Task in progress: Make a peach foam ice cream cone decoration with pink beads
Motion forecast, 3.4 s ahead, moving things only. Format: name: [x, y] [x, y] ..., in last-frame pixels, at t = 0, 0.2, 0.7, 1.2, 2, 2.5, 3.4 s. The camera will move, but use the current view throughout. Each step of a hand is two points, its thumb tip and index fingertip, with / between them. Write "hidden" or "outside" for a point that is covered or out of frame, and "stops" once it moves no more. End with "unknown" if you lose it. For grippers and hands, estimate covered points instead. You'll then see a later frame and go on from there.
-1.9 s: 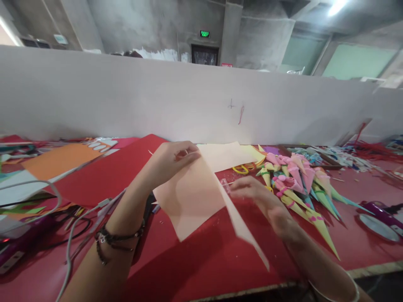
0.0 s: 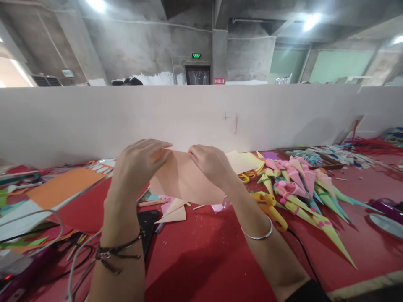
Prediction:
peach foam sheet: [188, 178] [195, 183] [201, 179] [203, 160] [197, 180] [196, 181] [196, 174]
left hand: [171, 153]/[174, 150] [184, 155]/[187, 159] [163, 154]/[166, 155] [180, 160]/[178, 168] [196, 163]/[192, 154] [197, 167]/[188, 160] [170, 155]/[176, 154]
right hand: [191, 153]/[192, 160] [190, 154]/[193, 161] [203, 151]/[209, 159] [222, 138]/[221, 143] [187, 160]/[197, 155] [186, 158]/[193, 162] [214, 140]/[220, 149]

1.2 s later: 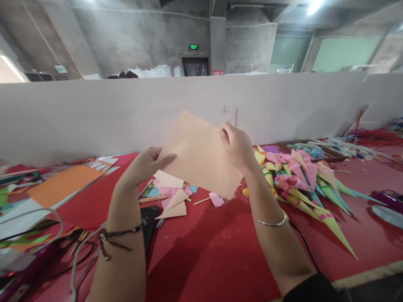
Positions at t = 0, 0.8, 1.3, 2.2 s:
peach foam sheet: [201, 155] [194, 176] [193, 177] [193, 169]
left hand: [177, 155]/[175, 163] [193, 158]/[190, 149] [194, 162]/[185, 155] [166, 150]/[172, 149]
right hand: [220, 131]/[219, 136] [184, 155]/[194, 150] [182, 153]/[190, 157] [212, 133]/[218, 143]

